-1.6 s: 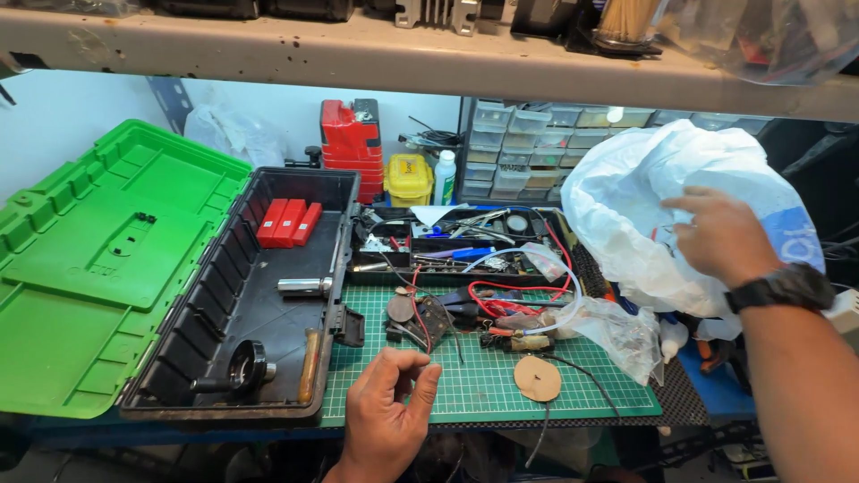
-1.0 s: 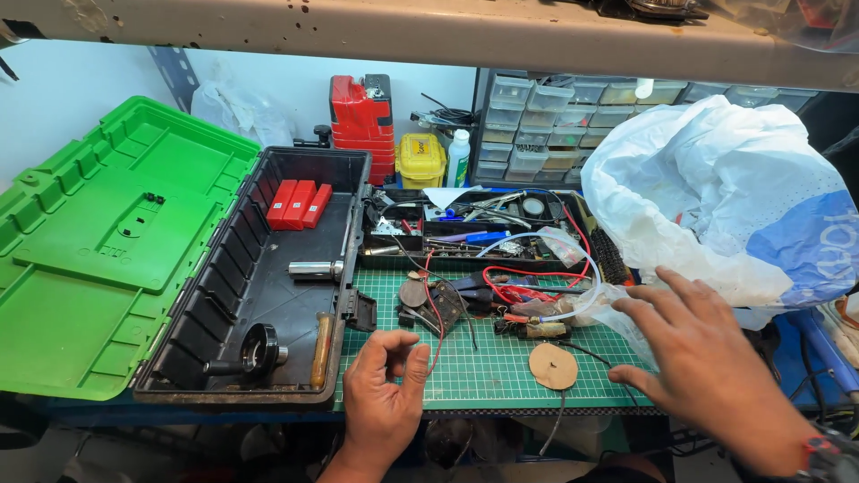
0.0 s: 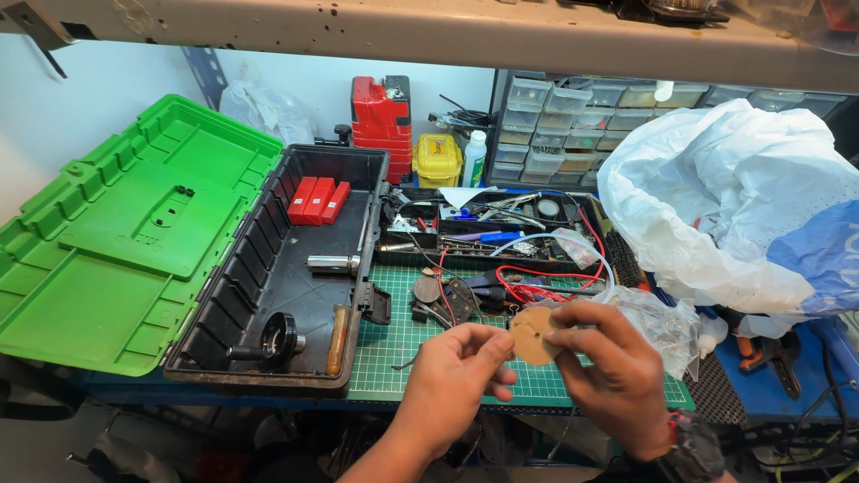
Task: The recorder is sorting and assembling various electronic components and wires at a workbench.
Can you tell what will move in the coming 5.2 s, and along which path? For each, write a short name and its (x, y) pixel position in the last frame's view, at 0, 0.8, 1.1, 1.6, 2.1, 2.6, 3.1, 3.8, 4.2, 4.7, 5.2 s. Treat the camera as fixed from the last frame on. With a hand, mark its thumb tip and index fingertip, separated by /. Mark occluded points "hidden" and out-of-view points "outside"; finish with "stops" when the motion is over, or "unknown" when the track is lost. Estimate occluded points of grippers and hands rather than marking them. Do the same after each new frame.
round brown cardboard disc: (534, 335) (642, 240) (675, 211) stops
pair of black cable ties: (564, 432) (564, 432) (564, 432) (564, 432) (564, 392) (522, 387) (504, 334) (482, 308) (449, 333) (428, 317) hidden
left hand: (499, 336)/(499, 337) (433, 351)/(430, 341) (418, 368)/(416, 354) (401, 385)/(401, 374) (406, 411)/(406, 399) (524, 427)/(507, 382) (453, 344)/(449, 344) (471, 327)/(468, 316) (441, 286)/(443, 287) (418, 267)/(427, 262) (296, 222)/(293, 222)
right hand: (556, 349)/(555, 334) (752, 197)/(769, 183) (659, 314)/(655, 304) (595, 400)/(557, 370) (593, 390)/(565, 373) (576, 402)/(539, 368) (572, 337)/(567, 327) (522, 324)/(521, 311) (471, 330)/(458, 319) (430, 318)/(424, 324) (457, 349)/(461, 323)

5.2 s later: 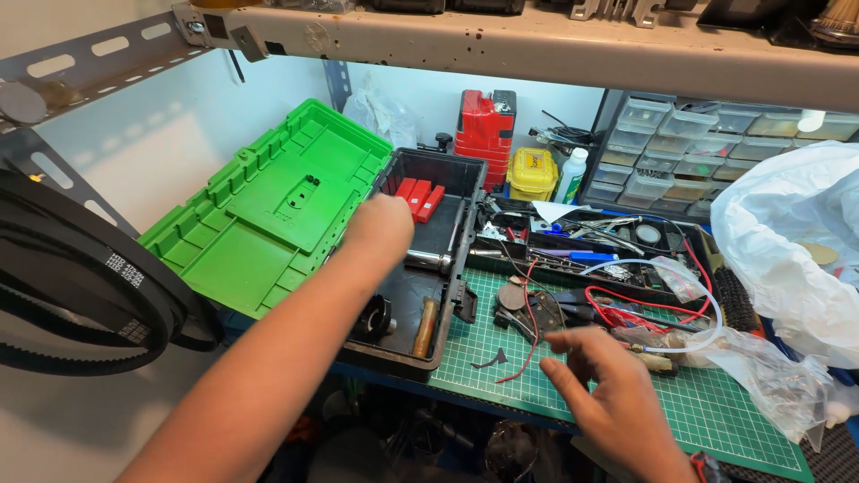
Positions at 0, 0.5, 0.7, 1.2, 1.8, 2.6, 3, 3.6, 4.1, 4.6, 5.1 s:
short thin silver wire: (515, 323) (515, 323) (515, 323) (519, 324) (561, 348) (569, 353) (587, 347) (588, 321) (575, 305) (562, 281) (562, 303)
left hand: (398, 219)/(395, 219) (390, 240)/(390, 237) (406, 225)/(402, 221) (526, 396)/(523, 377) (540, 360)/(541, 356) (548, 358)/(546, 353) (561, 362)/(561, 350) (563, 320)/(561, 304) (550, 306)/(547, 286) (538, 290)/(533, 276) (536, 301)/(538, 296)
right hand: (545, 363)/(551, 339) (555, 376)/(558, 367) (557, 375)/(559, 365) (530, 335)/(539, 324) (576, 346)/(582, 353) (606, 362)/(600, 362) (619, 347)/(615, 346) (622, 334)/(627, 333) (621, 316)/(627, 314) (621, 296)/(638, 283) (600, 316)/(604, 308)

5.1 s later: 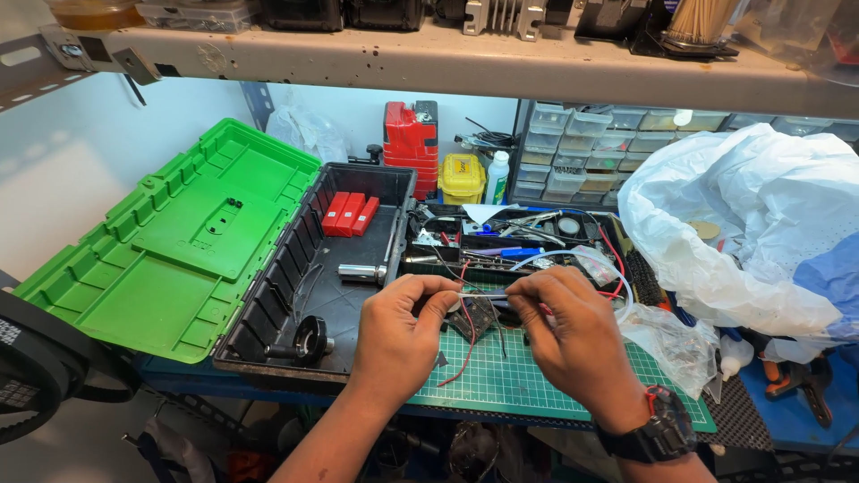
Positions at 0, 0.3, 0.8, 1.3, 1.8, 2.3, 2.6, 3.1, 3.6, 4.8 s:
short thin silver wire: (482, 295) (497, 306) (504, 315) (499, 335) (493, 345) (487, 355) hidden hidden hidden hidden
left hand: (455, 296)/(457, 291) (468, 302)/(465, 313) (475, 307)/(471, 330) (487, 341)/(486, 338) (467, 363)/(463, 354) (479, 369)/(466, 369) (477, 367)/(453, 364) (472, 360)/(448, 348) (454, 354)/(445, 339) (442, 345)/(432, 323)
right hand: (512, 302)/(514, 294) (531, 303)/(534, 299) (530, 313)/(537, 300) (508, 335)/(516, 329) (502, 363)/(499, 334) (509, 354)/(509, 341) (515, 260)/(517, 256) (464, 222)/(465, 224) (451, 221)/(454, 202) (465, 341)/(461, 324)

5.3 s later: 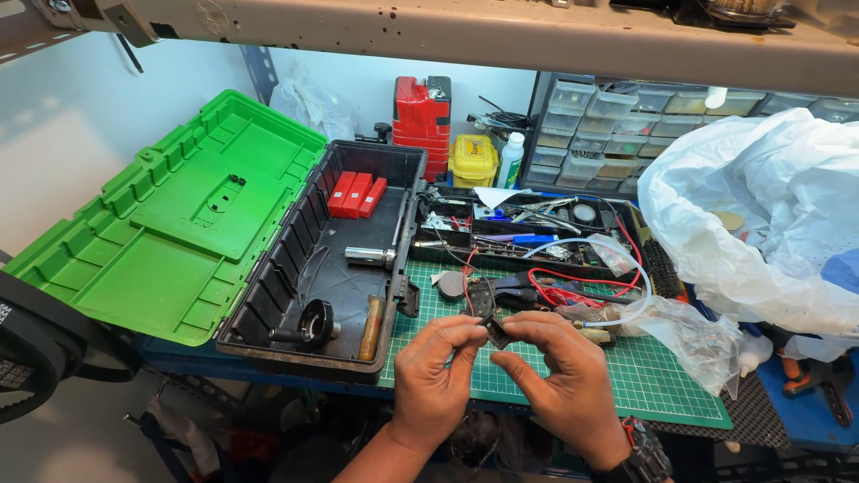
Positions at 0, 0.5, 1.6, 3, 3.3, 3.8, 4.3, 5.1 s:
small black plastic block: (494, 331) (517, 336) hidden hidden hidden hidden hidden hidden
small black electrical connector: hidden hidden (555, 328) (515, 333) (509, 345) (553, 283) (513, 226) hidden
thin red and black wire: (466, 284) (466, 284) (466, 284) (466, 284) (466, 284) (466, 284) (466, 284) (486, 301)
left hand: (480, 339)/(480, 329) (467, 327)/(466, 320) (464, 328)/(459, 324) (509, 341)/(512, 336) (509, 350)/(503, 353) (473, 346)/(465, 326) (458, 351)/(451, 335) (470, 333)/(459, 337)
right hand: (499, 358)/(510, 325) (544, 335)/(531, 327) (579, 338)/(580, 318) (535, 351)/(528, 327) (525, 368)/(516, 335) (548, 305)/(556, 271) (507, 237)/(515, 215) (505, 293)/(494, 277)

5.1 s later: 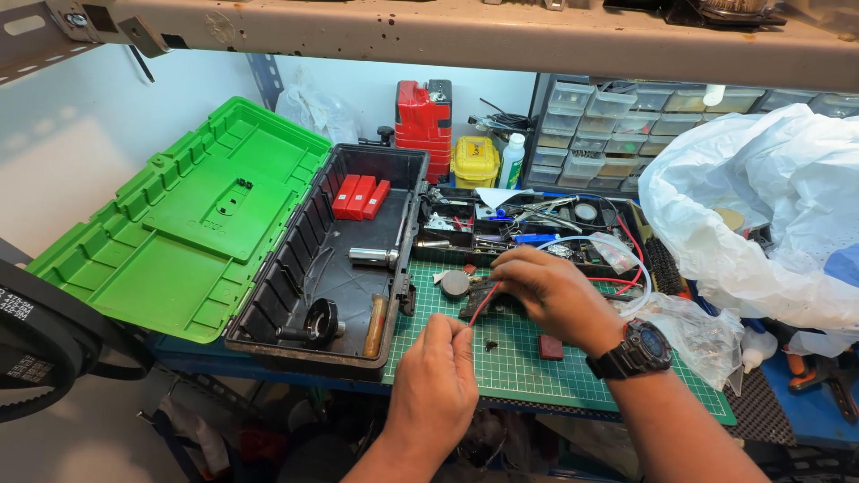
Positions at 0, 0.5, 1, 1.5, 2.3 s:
thin red and black wire: (485, 301) (510, 295) (533, 302) (527, 304) (504, 290)
left hand: (470, 332)/(459, 337) (480, 356)/(472, 366) (503, 373)/(500, 403) (530, 342)/(493, 349) (503, 282)/(506, 285)
right hand: (505, 293)/(494, 277) (541, 275)/(520, 265) (563, 274)/(539, 265) (544, 305)/(520, 295) (536, 286)/(530, 278)

